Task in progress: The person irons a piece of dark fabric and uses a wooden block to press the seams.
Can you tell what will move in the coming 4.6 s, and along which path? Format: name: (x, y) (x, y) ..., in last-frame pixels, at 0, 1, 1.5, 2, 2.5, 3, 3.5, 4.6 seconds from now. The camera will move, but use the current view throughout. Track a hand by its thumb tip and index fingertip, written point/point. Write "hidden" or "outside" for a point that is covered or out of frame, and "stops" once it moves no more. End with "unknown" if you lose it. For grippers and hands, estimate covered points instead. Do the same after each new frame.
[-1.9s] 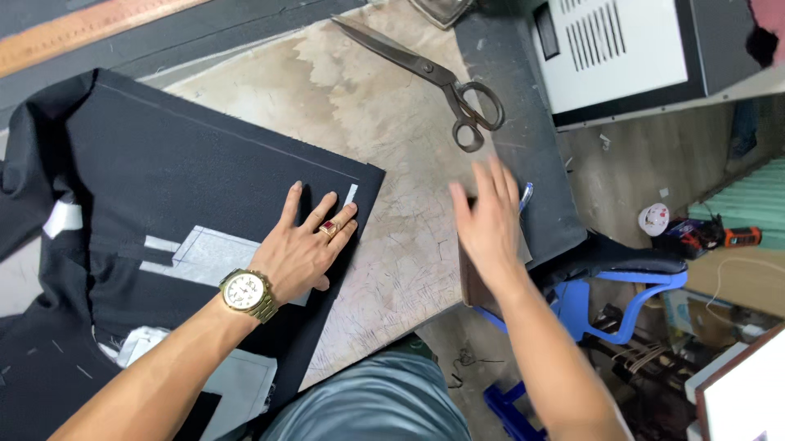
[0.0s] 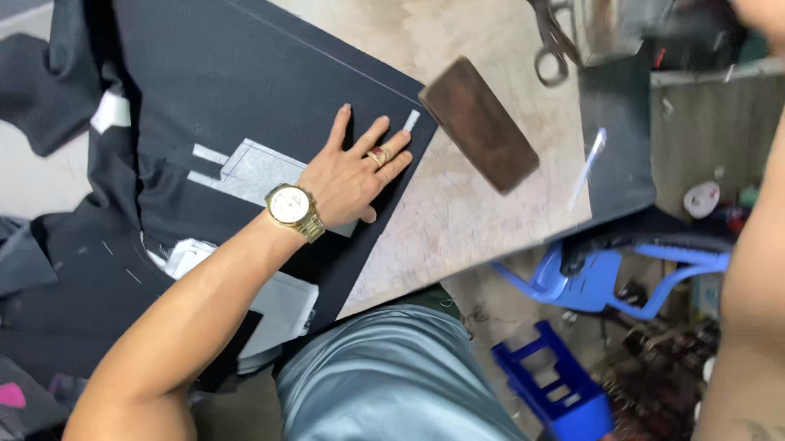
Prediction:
dark fabric jacket: (215, 141) (235, 219) (241, 227) (240, 222) (225, 228) (231, 230) (245, 229) (249, 230)
left hand: (370, 220)/(409, 151) (369, 213)/(398, 169) (370, 220)/(382, 214) (364, 232)/(372, 225) (355, 235)/(370, 227) (350, 238)/(368, 232) (353, 230)/(363, 229) (353, 228)/(369, 225)

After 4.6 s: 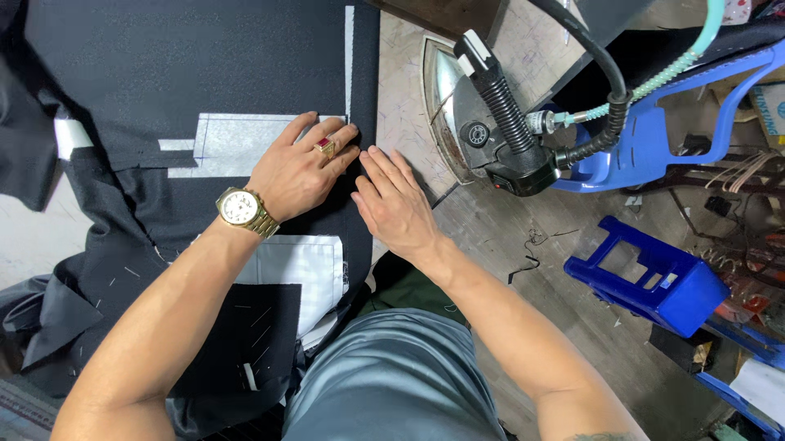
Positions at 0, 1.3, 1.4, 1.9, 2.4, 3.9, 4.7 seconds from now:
brown wooden block: (439, 13) (439, 13) (439, 13) (439, 13) (410, 9) (222, 130) (377, 158)
steam iron with black handle: (486, 116) (398, 102) (399, 103) (388, 134) (389, 120) (377, 136) (393, 35)
dark fabric jacket: (196, 153) (181, 168) (182, 168) (178, 167) (165, 155) stops
left hand: (341, 162)/(354, 151) (333, 168)/(351, 155) (330, 169)/(350, 155) (328, 175)/(342, 169) outside (281, 178)/(223, 127) (390, 200)/(365, 171)
right hand: (351, 192)/(359, 176) (385, 35)/(407, 55) (382, 38)/(406, 54) (372, 79)/(393, 98) (372, 63)/(395, 85) (360, 71)/(368, 102) (350, 36)/(347, 4)

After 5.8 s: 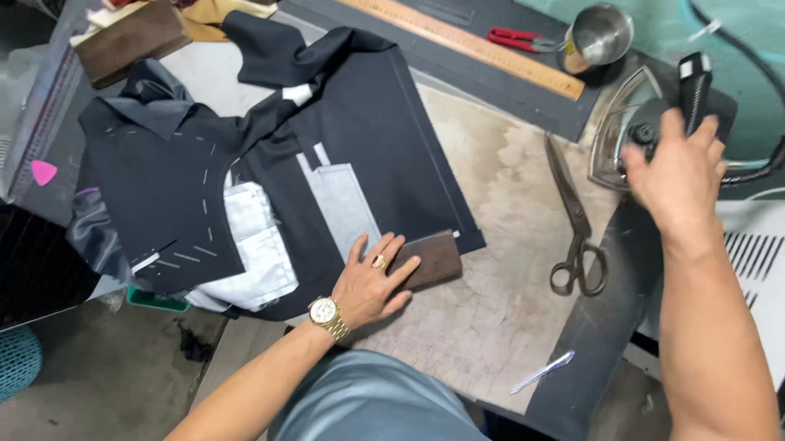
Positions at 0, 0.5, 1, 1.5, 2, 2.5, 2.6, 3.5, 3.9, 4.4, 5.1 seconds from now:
brown wooden block: (420, 263) (403, 267) (488, 252) (492, 279) stops
steam iron with black handle: (653, 132) (622, 176) stops
left hand: (409, 292)/(415, 258) (344, 298)/(346, 287) (347, 292)/(343, 277) (330, 282)/(332, 275) (358, 283)/(370, 280) (361, 258)/(379, 251) (362, 269)/(384, 253) (355, 272)/(379, 257) (357, 269)/(381, 255) (366, 278)/(391, 265) (359, 282)/(383, 274)
right hand: (639, 140)/(677, 116) (408, 300)/(388, 263) (468, 277)/(489, 256) (367, 296)/(373, 287) (342, 310)/(355, 303) (359, 294)/(371, 288) (366, 285)/(380, 281) (360, 302)/(379, 300) (349, 290)/(352, 296) (374, 301)/(379, 301) (403, 303)/(408, 288)

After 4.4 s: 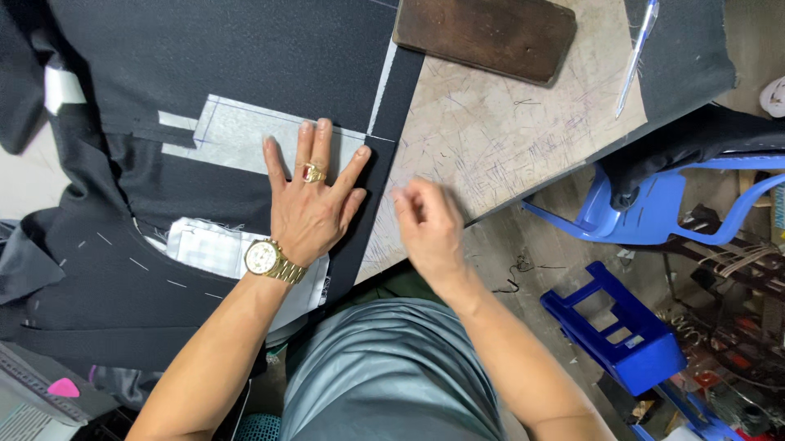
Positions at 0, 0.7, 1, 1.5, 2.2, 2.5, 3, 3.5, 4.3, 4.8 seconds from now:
brown wooden block: (485, 34) (485, 34) (485, 34) (485, 34) (507, 89) (384, 202) (331, 247) (312, 268) (310, 268) (341, 191)
steam iron with black handle: outside outside outside outside outside outside (419, 106) (394, 148) (392, 148) (433, 58)
dark fabric jacket: (196, 147) (196, 147) (189, 155) (194, 137) (190, 171) stops
left hand: (363, 187)/(368, 148) (363, 197)/(370, 165) (349, 252)/(330, 240) (145, 221)/(113, 207) (508, 77)/(499, 28) (414, 215)/(345, 196) (361, 262)/(301, 253) (334, 282)/(291, 281) (337, 281)/(290, 279) (374, 211)/(328, 199)
right hand: (394, 196)/(399, 192) (420, 169)/(407, 150) (355, 224)/(357, 205) outside outside outside (437, 129)/(422, 82) (409, 201)/(388, 156) (400, 225)/(377, 184) (421, 128)/(420, 70)

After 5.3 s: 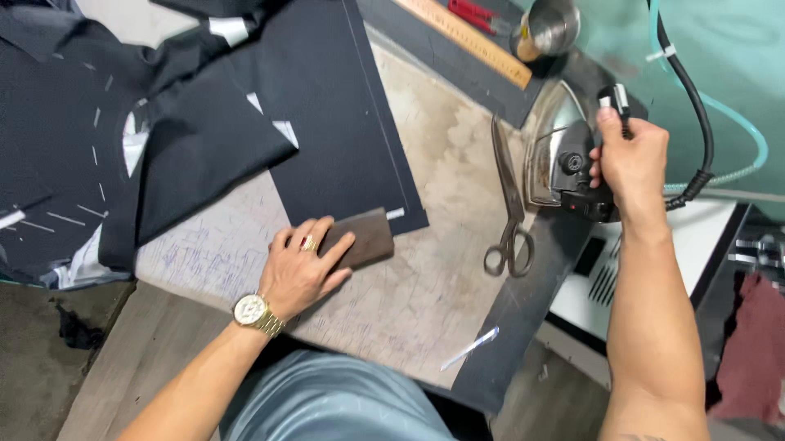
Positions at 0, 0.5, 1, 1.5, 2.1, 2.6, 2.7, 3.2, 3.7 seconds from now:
brown wooden block: (347, 243) (351, 240) (348, 239) (347, 247) (370, 256) (351, 260) (353, 263) (475, 356) (496, 359)
steam iron with black handle: (574, 157) (583, 122) (562, 142) stops
blue and white pen: (471, 348) (471, 348) (471, 348) (471, 348) (473, 351) (491, 382) (497, 385) (490, 368) (510, 329)
left hand: (351, 264)/(351, 234) (355, 269)/(353, 236) (354, 268)/(353, 235) (354, 270)/(352, 240) (356, 278)/(361, 246) (329, 283)/(338, 249) (327, 283)/(334, 251) (438, 370)/(448, 339) (422, 388)/(428, 379)
right hand: (602, 109)/(600, 138) (578, 146)/(605, 121) (366, 117)/(366, 97) (494, 193)/(500, 179) (466, 347)/(481, 345) (487, 378)/(489, 373) (497, 380)/(494, 376) (475, 362)/(487, 348) (482, 335)/(508, 328)

